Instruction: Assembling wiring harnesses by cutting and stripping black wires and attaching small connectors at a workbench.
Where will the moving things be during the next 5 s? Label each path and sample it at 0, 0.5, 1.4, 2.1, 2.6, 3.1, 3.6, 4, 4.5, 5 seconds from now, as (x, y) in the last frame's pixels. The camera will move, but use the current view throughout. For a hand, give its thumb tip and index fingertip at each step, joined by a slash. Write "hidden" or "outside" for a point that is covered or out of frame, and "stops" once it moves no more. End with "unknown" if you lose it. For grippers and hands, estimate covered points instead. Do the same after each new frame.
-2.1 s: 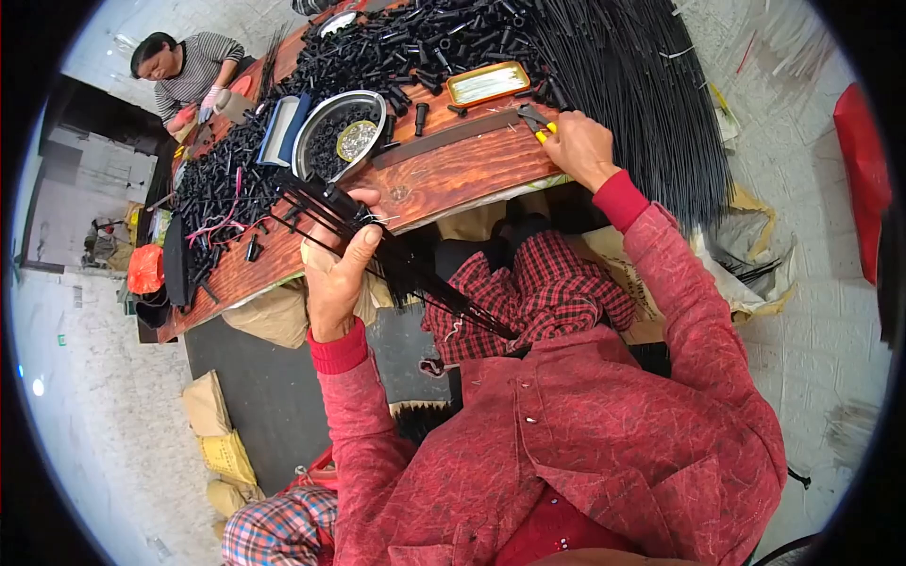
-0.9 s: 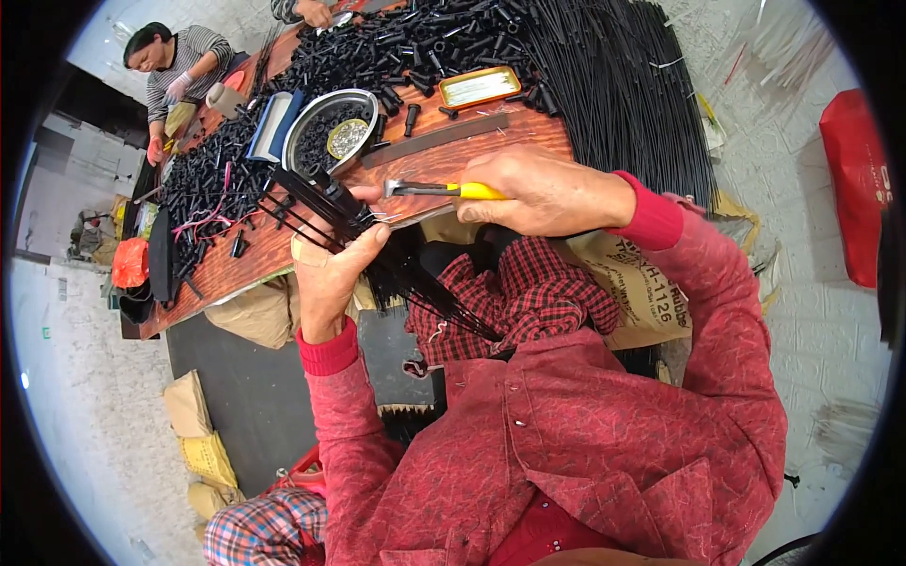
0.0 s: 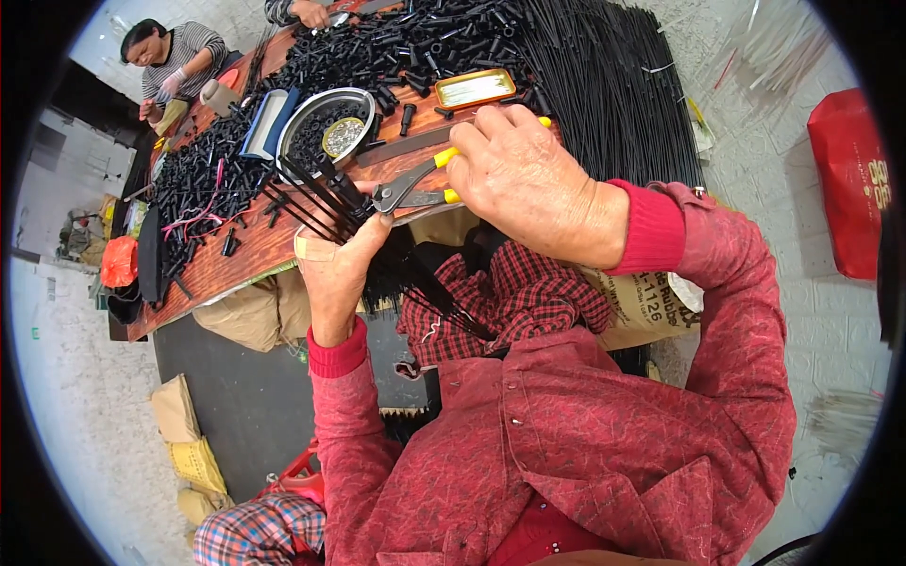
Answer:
yellow-handled cutting pliers: (442, 177) (456, 199) (468, 248) (474, 240) (461, 233) (439, 211) (439, 236) (444, 239) (431, 205) (438, 221)
bundle of black rods with plastic hub: (379, 243) (377, 254) (384, 265) (384, 268) (375, 266) (369, 259) stops
left hand: (383, 214)/(375, 191) (387, 236)/(375, 199) (394, 254)/(375, 212) (407, 265)/(383, 211) (389, 250)/(373, 210) (375, 243)/(356, 200) (366, 245)/(338, 196) (367, 261)/(349, 217) (369, 243)/(348, 202) (365, 243)/(340, 197)
right hand: (484, 186)/(479, 169) (458, 231)/(486, 201) (452, 208)/(517, 240) (463, 227)/(540, 248) (463, 232)/(506, 266) (468, 238)/(478, 204) (456, 202)/(496, 270) (460, 203)/(500, 270) (479, 233)/(452, 174) (464, 203)/(488, 244)

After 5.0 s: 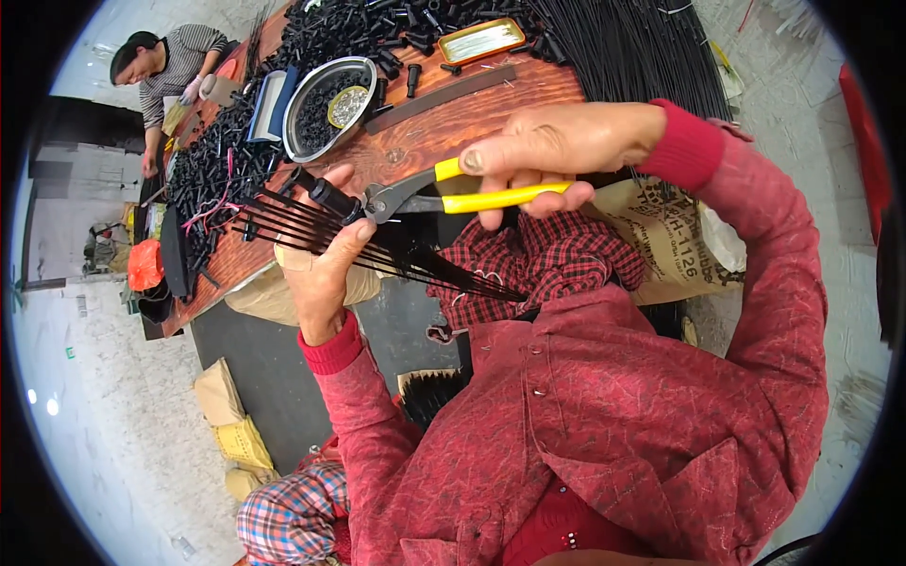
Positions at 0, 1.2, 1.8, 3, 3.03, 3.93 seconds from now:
yellow-handled cutting pliers: (443, 188) (422, 197) (442, 195) (425, 170) (421, 168) (359, 167)
left hand: (369, 219)/(338, 175) (351, 220)/(332, 197) (361, 227)/(336, 194) (360, 238)/(333, 192) (360, 238)/(333, 192) (355, 208)/(315, 165)
right hand: (467, 167)/(503, 206) (463, 235)/(439, 189) (480, 194)/(478, 216) (441, 219)/(444, 219) (434, 222)/(439, 217) (375, 203)/(378, 179)

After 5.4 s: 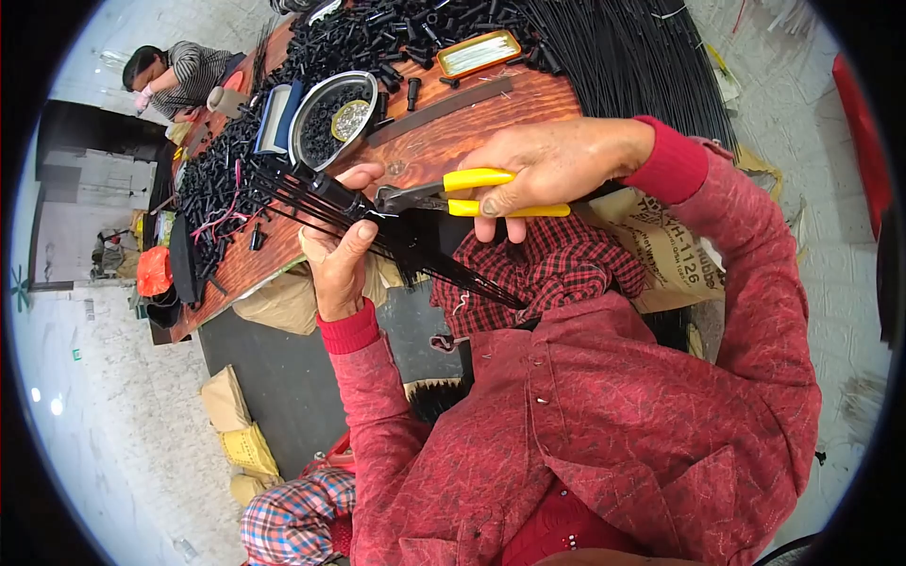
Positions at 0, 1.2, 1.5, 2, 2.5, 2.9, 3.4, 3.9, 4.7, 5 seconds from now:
yellow-handled cutting pliers: (449, 194) (443, 192) (439, 218) (440, 185) (445, 197) (448, 210) (461, 245) (442, 253) (456, 189) (465, 220)
left hand: (375, 224)/(358, 174) (378, 220)/(349, 183) (369, 231)/(338, 194) (378, 220)/(333, 174) (372, 209)/(334, 168) (373, 219)/(343, 173) (384, 230)/(371, 169) (362, 229)/(370, 196) (377, 206)/(378, 180) (380, 213)/(375, 183)
right hand: (481, 213)/(474, 216) (478, 217)/(470, 205) (458, 235)/(458, 229) (470, 200)/(474, 194) (469, 216)/(477, 217) (467, 231)/(470, 238) (474, 254)/(467, 293) (454, 262)/(444, 294) (492, 212)/(486, 168) (492, 191)/(482, 266)

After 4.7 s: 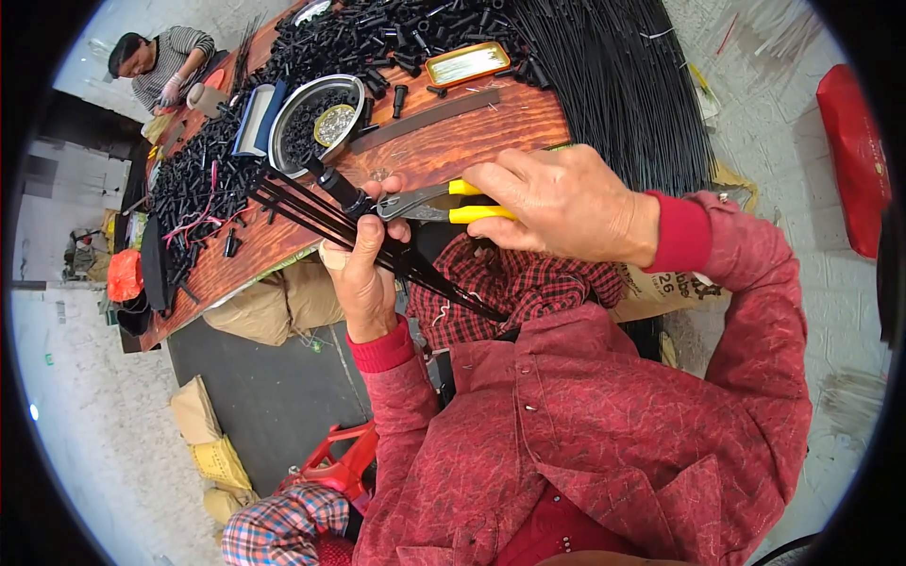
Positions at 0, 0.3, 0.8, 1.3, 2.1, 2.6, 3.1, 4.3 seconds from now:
yellow-handled cutting pliers: (452, 201) (459, 232) (447, 192) (456, 217) (459, 215) (461, 214) (454, 208) (439, 214)
left hand: (369, 216)/(369, 188) (372, 223)/(365, 191) (369, 217)/(367, 184) (371, 227)/(371, 193) (370, 225)/(374, 190) (350, 221)/(367, 179) (357, 223)/(366, 177) (344, 223)/(352, 181)
right hand: (487, 225)/(483, 180) (486, 203)/(476, 279) (487, 219)/(476, 162) (482, 188)/(494, 246) (477, 193)/(496, 256) (488, 230)/(483, 238) (497, 225)/(473, 225) (466, 226)/(461, 239)

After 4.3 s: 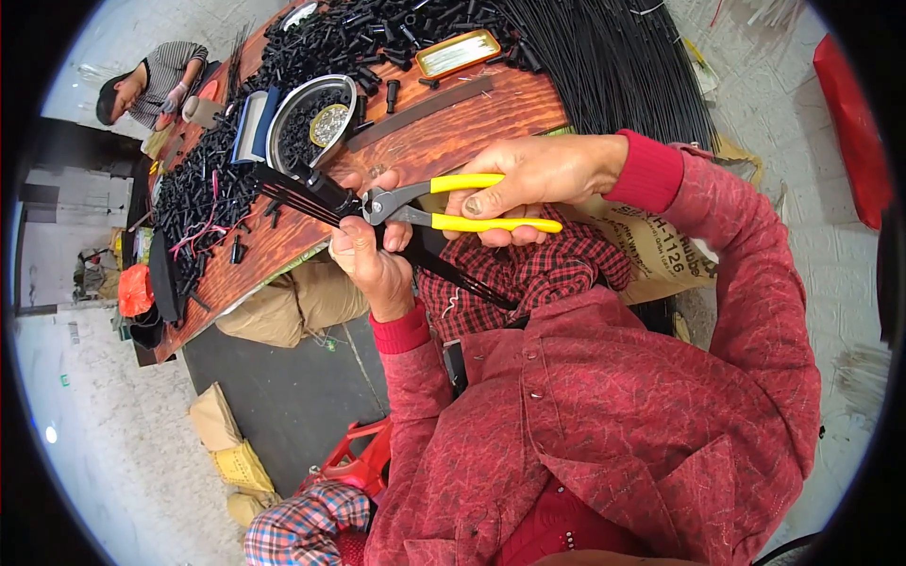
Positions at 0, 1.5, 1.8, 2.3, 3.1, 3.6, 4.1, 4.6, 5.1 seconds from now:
yellow-handled cutting pliers: (435, 204) (444, 201) (444, 200) (442, 193) (431, 206) (430, 196) (427, 199) (431, 212) (431, 269)
right hand: (462, 214)/(460, 228) (488, 219)/(466, 221) (489, 211)/(469, 220) (484, 204)/(472, 217) (466, 225)/(455, 239) (472, 214)/(455, 218) (455, 211)/(454, 223) (446, 225)/(467, 248) (449, 268)/(447, 327)

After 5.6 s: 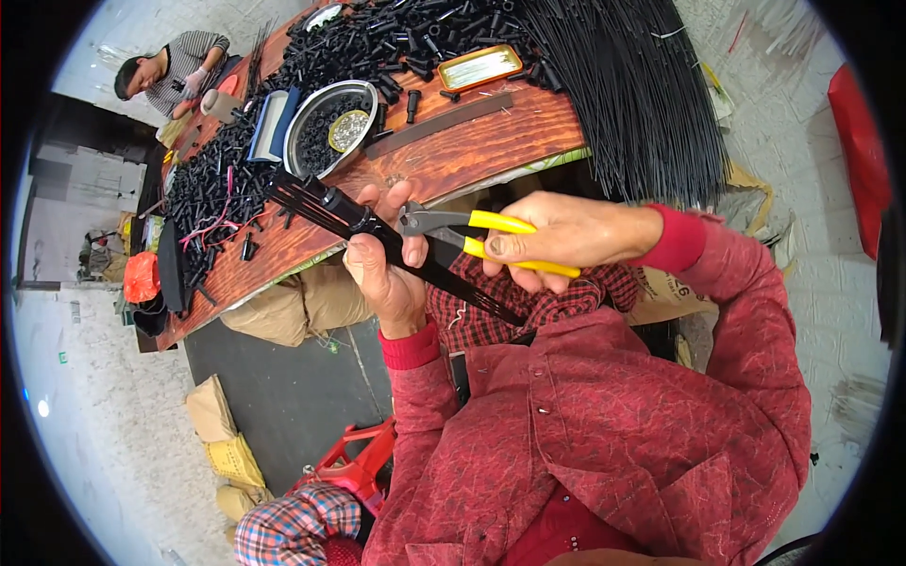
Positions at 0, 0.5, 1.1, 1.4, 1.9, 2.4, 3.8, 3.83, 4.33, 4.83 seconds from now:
yellow-handled cutting pliers: (470, 232) (465, 209) (454, 193) (445, 153) (444, 187) (436, 183) (442, 202) stops
bundle of black rods with plastic hub: (394, 248) (398, 247) (391, 236) (392, 239) (381, 234) (384, 235) (387, 244) (387, 243) (391, 243) (395, 245)
left hand: (351, 242)/(366, 187) (360, 234)/(383, 189) (349, 219)/(365, 182) (339, 217)/(359, 190) (330, 212)/(356, 180) (347, 218)/(368, 182) (345, 238)/(368, 196) (345, 235)/(369, 194) stops
right hand: (487, 248)/(499, 274) (494, 223)/(500, 242) (484, 212)/(477, 226) (467, 172)/(456, 186) (460, 203)/(468, 212) (451, 204)/(479, 213) (474, 216)/(492, 227) (475, 216)/(491, 226) (484, 211)/(478, 223) (485, 213)/(488, 225)

